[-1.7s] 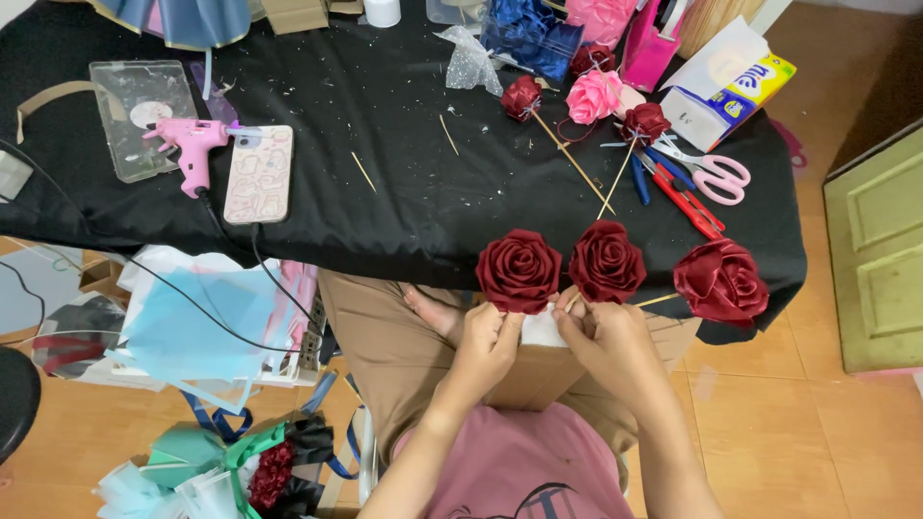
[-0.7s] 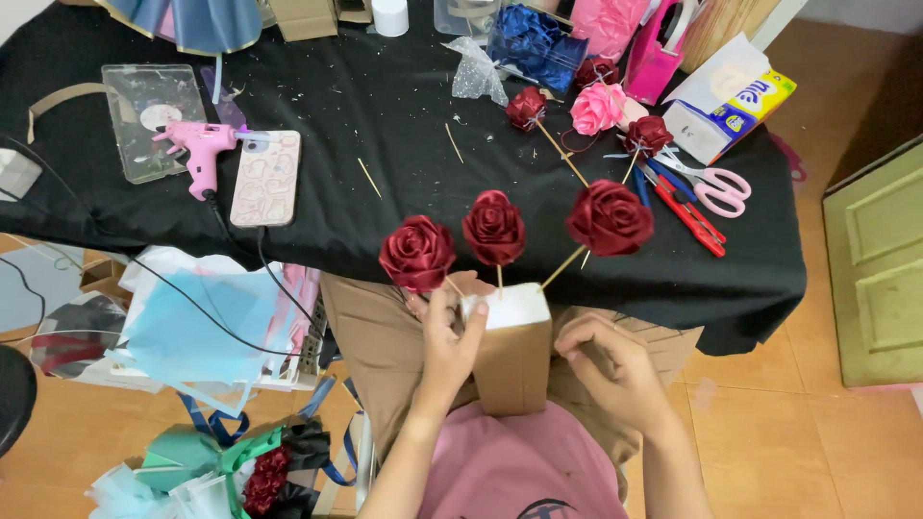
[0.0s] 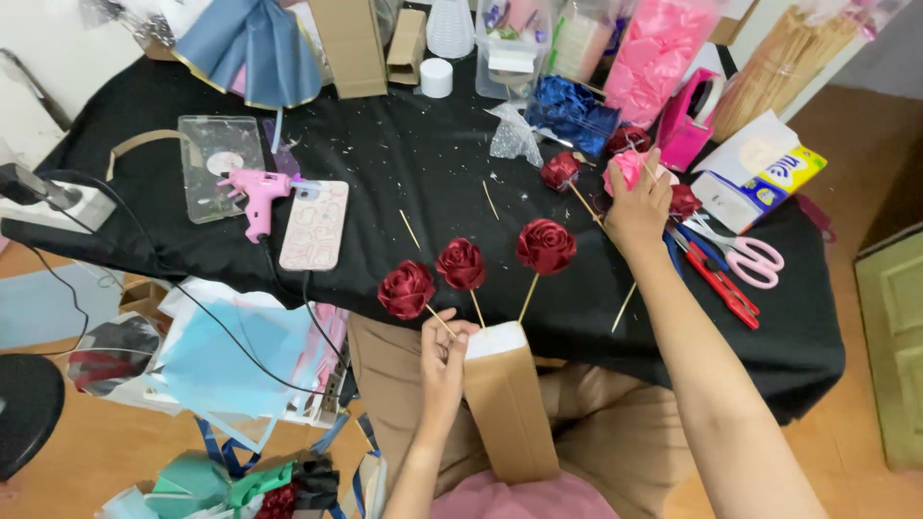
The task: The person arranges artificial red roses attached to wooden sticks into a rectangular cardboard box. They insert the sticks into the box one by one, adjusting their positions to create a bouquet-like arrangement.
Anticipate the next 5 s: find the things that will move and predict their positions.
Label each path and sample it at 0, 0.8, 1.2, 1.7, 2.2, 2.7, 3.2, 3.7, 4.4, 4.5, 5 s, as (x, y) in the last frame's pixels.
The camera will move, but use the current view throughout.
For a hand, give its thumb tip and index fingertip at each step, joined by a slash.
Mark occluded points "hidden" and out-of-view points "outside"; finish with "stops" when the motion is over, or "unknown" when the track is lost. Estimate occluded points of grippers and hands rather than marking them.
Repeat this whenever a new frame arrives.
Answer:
rectangular cardboard box with foam core: (509, 404) (485, 435) stops
pink ribbon rose on a stick: (625, 173) (742, 148) (513, 506) outside outside outside outside outside outside outside hidden
left hand: (462, 335)/(454, 314) (431, 364)/(444, 354) (481, 343)/(370, 327) (227, 393)/(255, 368) (161, 425)/(179, 397) (177, 421)/(197, 390) (264, 400)/(280, 366) (425, 346)/(435, 338) (415, 349)/(420, 338) (415, 349)/(420, 338) (342, 355)/(342, 340)
right hand: (612, 209)/(614, 167) (764, 169)/(755, 163) (575, 372)/(576, 360) outside/(394, 364) (459, 497)/(423, 361) (460, 466)/(420, 413) (379, 378)/(335, 379) (270, 114)/(239, 163) (246, 135)/(220, 143) (236, 157)/(204, 167) (223, 245)/(201, 229)

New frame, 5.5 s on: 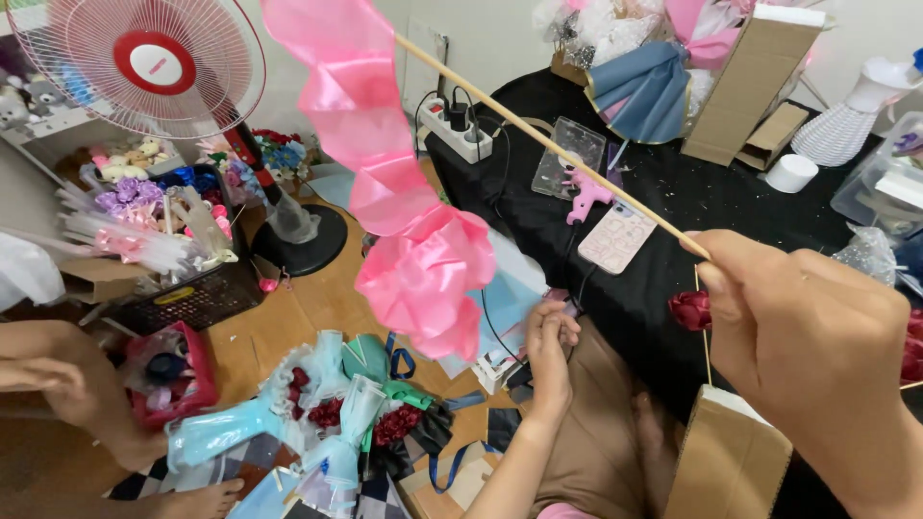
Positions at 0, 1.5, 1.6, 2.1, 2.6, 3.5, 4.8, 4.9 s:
pink ribbon rose on a stick: (389, 180) (520, 126) (514, 147) (563, 122) (642, 150) (756, 188) (894, 334) outside
left hand: (555, 316)/(561, 310) (565, 322)/(574, 315) (565, 322)/(573, 315) (561, 322)/(570, 313) (547, 348)/(560, 286) (632, 382)/(640, 338) (664, 389)/(670, 341) (660, 386)/(667, 340)
right hand: (714, 265)/(696, 236) (822, 255)/(812, 234) (826, 254)/(815, 235) (873, 266)/(852, 248) outside outside outside outside

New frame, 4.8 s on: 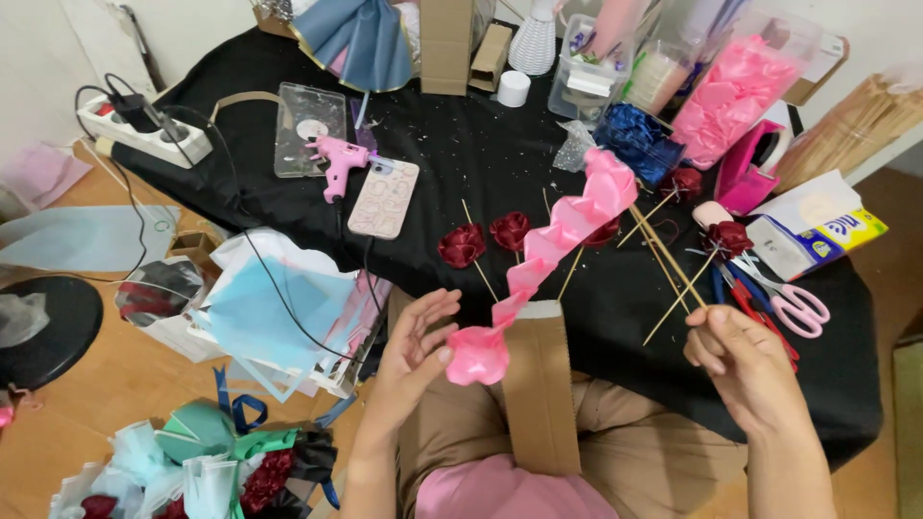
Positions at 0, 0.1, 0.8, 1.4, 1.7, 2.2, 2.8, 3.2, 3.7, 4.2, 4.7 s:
rectangular cardboard box with foam core: (539, 389) (539, 389) (539, 389) (555, 373) (562, 374) (569, 369) (595, 337) stops
pink ribbon rose on a stick: (555, 245) (609, 214) (877, 130) (811, 185) (812, 188) stops
red ribbon rose on a stick: (725, 241) (725, 241) (725, 241) (725, 241) (725, 241) (731, 240) (675, 247) (569, 442) (599, 466) (593, 454) (555, 396)
left hand: (451, 347)/(445, 294) (448, 345)/(443, 294) (479, 336)/(486, 333) (495, 346)/(490, 324) (504, 346)/(493, 324) (503, 341)/(487, 318) (461, 328)/(465, 308) (553, 417)/(564, 361) (588, 456)/(601, 392) (581, 432)/(588, 382) (526, 368)/(541, 359)
right hand: (718, 313)/(691, 323) (764, 308)/(736, 312) outside (836, 262)/(838, 253) (796, 277)/(798, 251) (679, 291)/(685, 303) (653, 356)/(652, 366) (609, 403)/(604, 399) (605, 402)/(602, 401) (610, 400)/(608, 399) (619, 401)/(619, 398)

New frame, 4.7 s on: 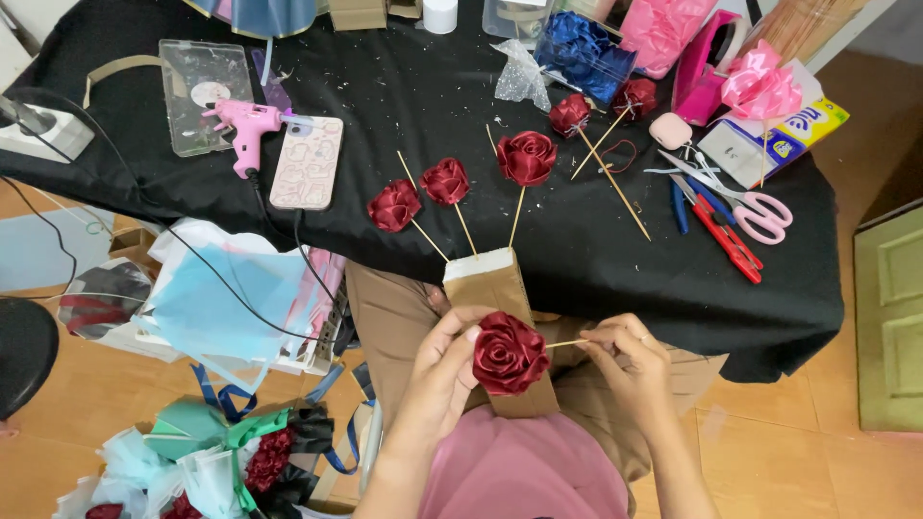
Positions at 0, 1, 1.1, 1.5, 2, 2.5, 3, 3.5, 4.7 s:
rectangular cardboard box with foam core: (493, 303) (501, 333) (502, 333) (537, 344) (566, 336) (551, 346) (543, 348) stops
red ribbon rose on a stick: (511, 353) (671, 268) (691, 265) (883, 242) (883, 322) (908, 294) (904, 199) (848, 148) (777, 147)
left hand: (478, 329)/(493, 316) (469, 302)/(444, 283) (480, 306)/(458, 283) (531, 342)/(499, 292) (533, 344)/(507, 291) (535, 338)/(502, 289) (527, 330)/(499, 284) (522, 319)/(496, 282) (524, 314)/(503, 281)
right hand: (584, 342)/(583, 339) (589, 330)/(578, 328) (595, 327)/(582, 323) (652, 303)/(635, 289) (726, 329)/(714, 322) (695, 299)/(679, 286) (663, 265)/(645, 256) (645, 246)/(629, 238) (618, 249)/(602, 253)

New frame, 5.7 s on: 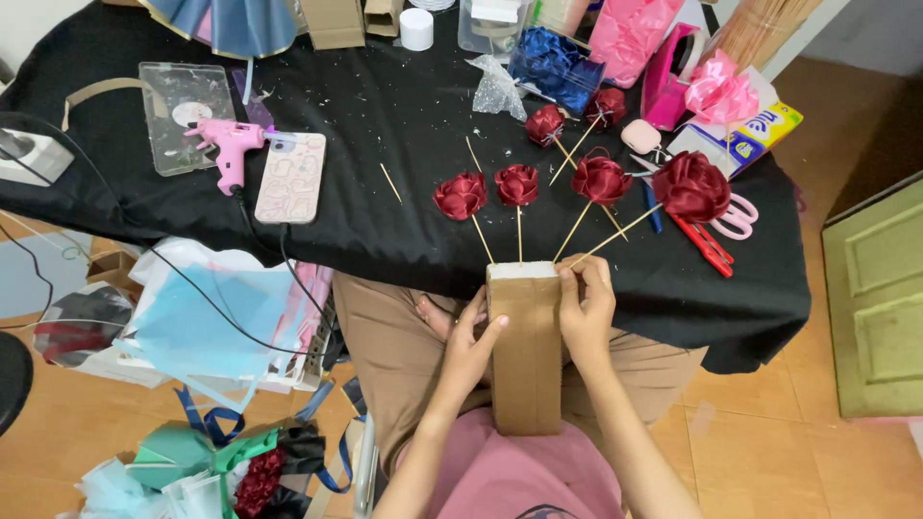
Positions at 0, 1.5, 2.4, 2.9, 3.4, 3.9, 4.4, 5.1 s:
red ribbon rose on a stick: (689, 189) (645, 195) (639, 205) (636, 206) (628, 210) (620, 213) (613, 215) (605, 215)
right hand: (568, 266)/(559, 273) (582, 251)/(579, 248) (575, 256)/(576, 256) (573, 258)/(575, 258) (568, 262)/(572, 264) (565, 263)/(565, 259) stops

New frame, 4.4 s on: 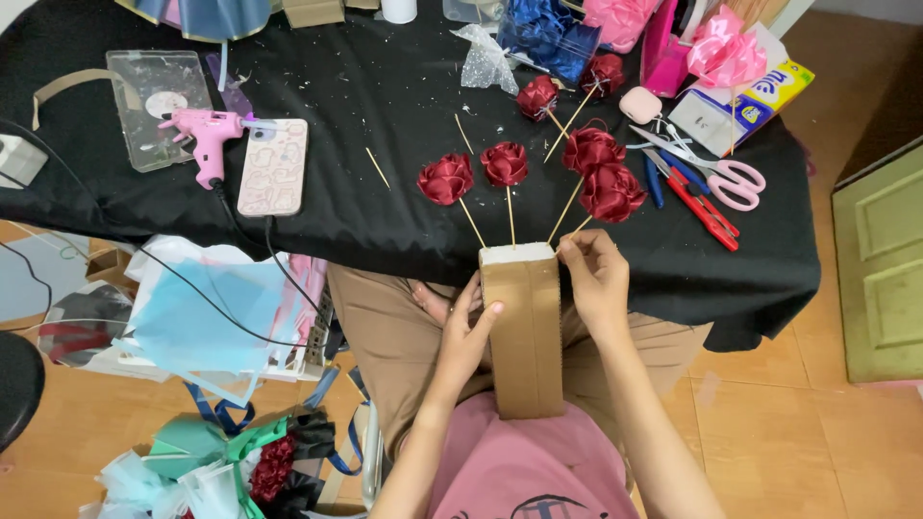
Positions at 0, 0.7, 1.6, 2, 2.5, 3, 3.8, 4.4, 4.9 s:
red ribbon rose on a stick: (610, 193) (602, 193) (730, 55) (679, 71) (621, 151) (607, 182) (595, 211) (585, 202) (585, 202)
red ribbon rose on a stick: (538, 99) (538, 99) (538, 99) (538, 99) (538, 99) (538, 99) (538, 99) (538, 99) (581, 65)
left hand: (503, 302)/(480, 269) (505, 300)/(483, 267) (506, 296)/(486, 263) (507, 297)/(485, 264) (506, 300)/(485, 267) (505, 300)/(484, 268) (507, 300)/(486, 267) (448, 302)/(433, 265) (439, 300)/(439, 271)
right hand: (567, 240)/(564, 241) (564, 239)/(563, 240) (656, 135)/(652, 137) (624, 153)/(618, 153) (585, 208)/(578, 210) (566, 244)/(563, 247) (559, 257)/(560, 265) (612, 207)/(616, 190) (622, 191)/(620, 198)

